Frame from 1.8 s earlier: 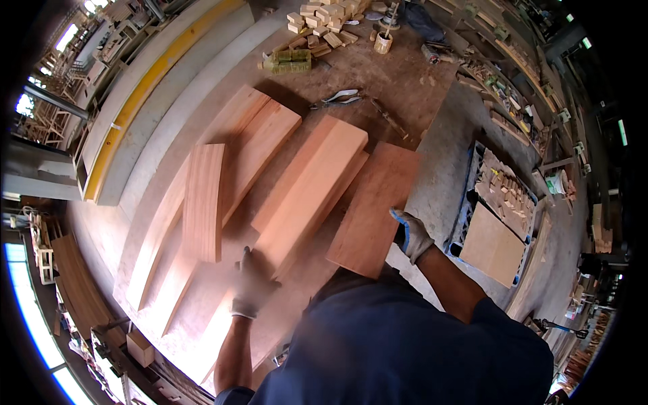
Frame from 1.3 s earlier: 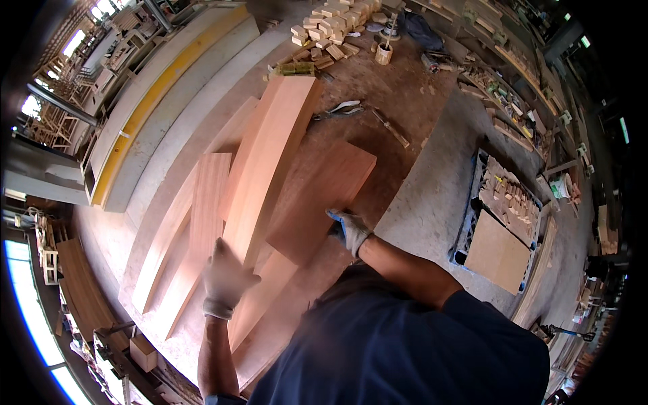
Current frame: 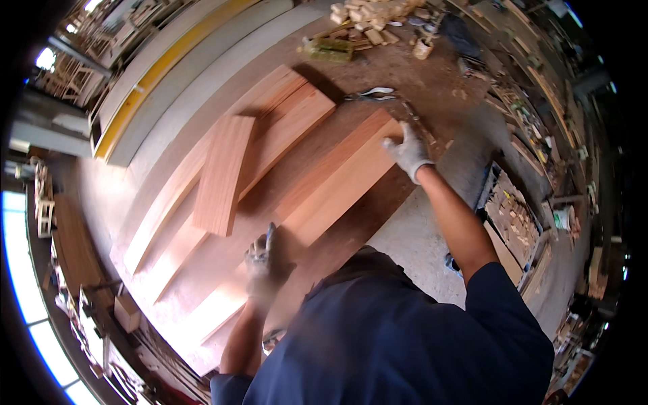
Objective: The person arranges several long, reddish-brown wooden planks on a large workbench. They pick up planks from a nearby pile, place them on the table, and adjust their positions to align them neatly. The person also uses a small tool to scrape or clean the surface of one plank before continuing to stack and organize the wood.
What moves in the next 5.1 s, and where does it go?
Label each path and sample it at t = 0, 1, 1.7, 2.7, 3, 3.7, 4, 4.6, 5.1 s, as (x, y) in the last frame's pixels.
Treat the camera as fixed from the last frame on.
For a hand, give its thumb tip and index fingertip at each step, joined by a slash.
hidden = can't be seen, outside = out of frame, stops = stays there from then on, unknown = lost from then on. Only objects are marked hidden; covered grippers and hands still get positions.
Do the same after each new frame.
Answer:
long pale plank with reddish side strip: (302, 223) (284, 244) (287, 246) (288, 250) (290, 251) (281, 256) (278, 250) (267, 250) (276, 244)
left hand: (294, 267)/(270, 225) (273, 286)/(244, 250) (270, 290)/(242, 255) (335, 215)/(334, 193) (337, 216)/(336, 194) (338, 212)/(338, 193) (332, 210)/(334, 189) (303, 238)/(281, 216) (281, 260)/(256, 233)
right hand: (385, 142)/(401, 122) (377, 134)/(395, 124) (377, 134)/(392, 134) (383, 126)/(401, 135) (384, 127)/(402, 136) (381, 124)/(400, 133) (378, 124)/(395, 129) (367, 124)/(381, 127) (368, 122)/(383, 128)

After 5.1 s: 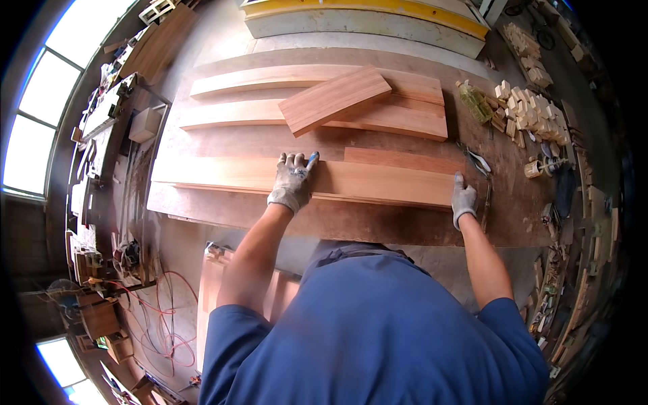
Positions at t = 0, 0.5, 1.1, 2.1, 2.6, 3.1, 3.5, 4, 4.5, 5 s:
long pale plank with reddish side strip: (316, 178) (307, 183) (306, 191) (294, 208) (283, 205) (303, 212) (313, 206) (322, 202) (338, 194) (342, 193)
left hand: (308, 190)/(315, 153) (322, 199)/(318, 161) (322, 198)/(323, 168) (322, 200)/(326, 178) (321, 199)/(323, 179) (314, 204)/(317, 181) (313, 198)/(317, 181) (356, 184)/(343, 158) (360, 180)/(346, 166) (358, 180)/(345, 167)
right hand: (457, 172)/(460, 190) (459, 176)/(464, 190) (466, 183)/(468, 201) (474, 197)/(473, 208) (474, 206)/(474, 212) (470, 210)/(468, 219) (468, 200)/(468, 211) (463, 198)/(462, 209) (457, 195)/(455, 205) (457, 192)/(457, 212)

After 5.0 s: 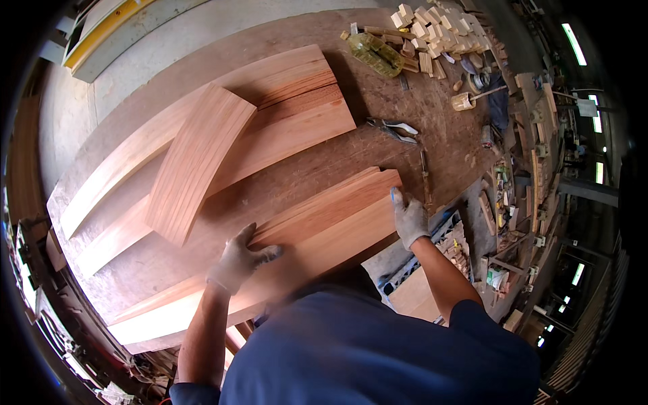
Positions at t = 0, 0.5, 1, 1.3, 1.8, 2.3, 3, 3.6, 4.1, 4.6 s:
long pale plank with reddish side strip: (271, 267) (269, 270) (270, 268) (271, 268) (269, 268) (269, 269) (269, 268) (258, 280) stops
left hand: (279, 251)/(254, 226) (281, 251)/(254, 226) (283, 250)/(254, 226) (284, 249)/(255, 226) (283, 249)/(256, 226) (285, 249)/(257, 226) (284, 247)/(256, 226) (250, 301)/(227, 264) (231, 295)/(221, 266) (248, 300)/(224, 262)

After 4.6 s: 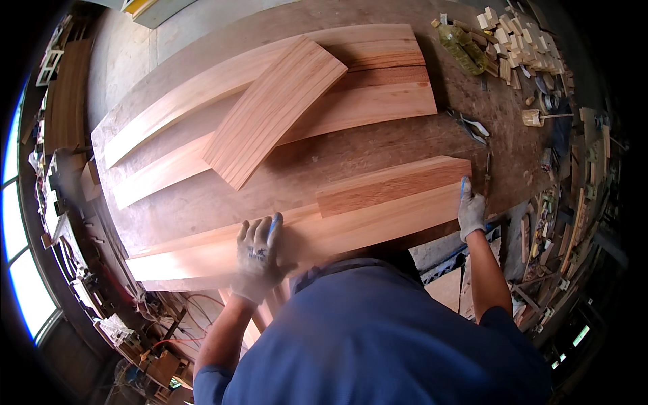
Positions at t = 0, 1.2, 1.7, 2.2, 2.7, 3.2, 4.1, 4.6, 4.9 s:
long pale plank with reddish side strip: (306, 237) (308, 226) (302, 217) (302, 215) (303, 215) (304, 215) (299, 193) (301, 165) (294, 165)
left hand: (292, 258)/(281, 214) (346, 209)/(338, 187) (348, 202)/(335, 179) (329, 228)/(301, 196) (293, 234)/(271, 214) (293, 235)/(271, 211) (274, 235)/(279, 197) (277, 194)/(290, 172) (287, 188)/(290, 170)
right hand: (465, 177)/(460, 198) (458, 179)/(455, 188) (462, 170)/(459, 178) (461, 169)/(458, 177) (463, 168)/(460, 180) (462, 168)/(461, 182) (474, 143)/(471, 138) (473, 117)/(470, 122) (470, 117)/(471, 128)

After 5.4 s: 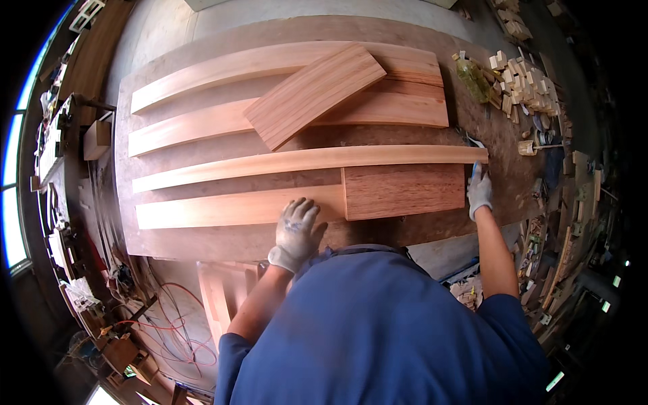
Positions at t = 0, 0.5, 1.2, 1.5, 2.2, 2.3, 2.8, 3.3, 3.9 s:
short light reddish board with striped grain: (314, 96) (314, 96) (315, 84) (302, 57) (374, 67) (387, 69) (393, 68) (395, 69) (383, 62)
left hand: (323, 224)/(317, 207) (308, 169)/(291, 140) (279, 128)/(274, 87) (273, 97)/(265, 75) (353, 98)/(336, 79) (370, 103)/(354, 84) (382, 104)/(376, 87) (391, 105)/(381, 88) (372, 98)/(361, 83)
right hand: (475, 162)/(478, 169) (448, 183)/(457, 183) (441, 186)/(456, 183) (440, 189)/(457, 185) (434, 186)/(454, 183) (433, 185)/(453, 183) (431, 181)/(451, 178) (433, 182)/(451, 181) (424, 180)/(436, 179)

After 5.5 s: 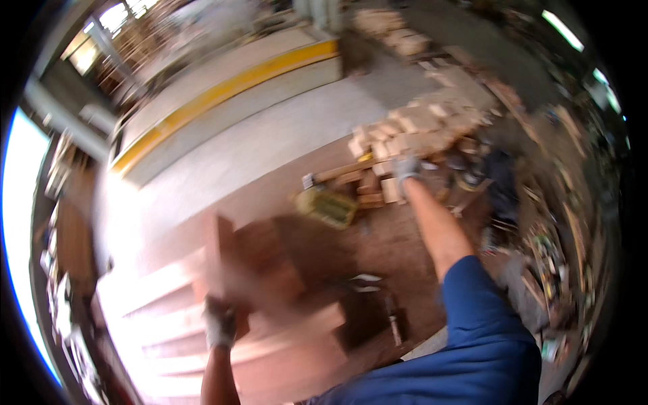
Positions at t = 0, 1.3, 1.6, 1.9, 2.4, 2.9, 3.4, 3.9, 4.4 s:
short light reddish board with striped grain: (222, 271) (220, 257) (219, 253) (219, 256) (216, 263) (215, 262) (219, 255) (215, 260) (218, 271)
small pale wooden block: hidden (220, 271) (217, 273) (225, 272) (222, 277) (220, 278) (224, 271) (224, 272) (319, 241)
left hand: (231, 313)/(218, 313) (241, 295)/(224, 287) (242, 295)/(222, 283) (244, 293)/(217, 279) (237, 290)/(218, 284) (233, 290)/(224, 290) (233, 284)/(227, 282) (230, 286)/(225, 285) (230, 294)/(225, 298)
right hand: (377, 161)/(387, 157) (228, 278)/(226, 260) (223, 275)/(231, 271) (231, 278)/(243, 284) (245, 273)/(258, 276) (273, 319)/(281, 314) (231, 281)/(221, 257) (229, 279)/(221, 262) (311, 245)/(321, 242)

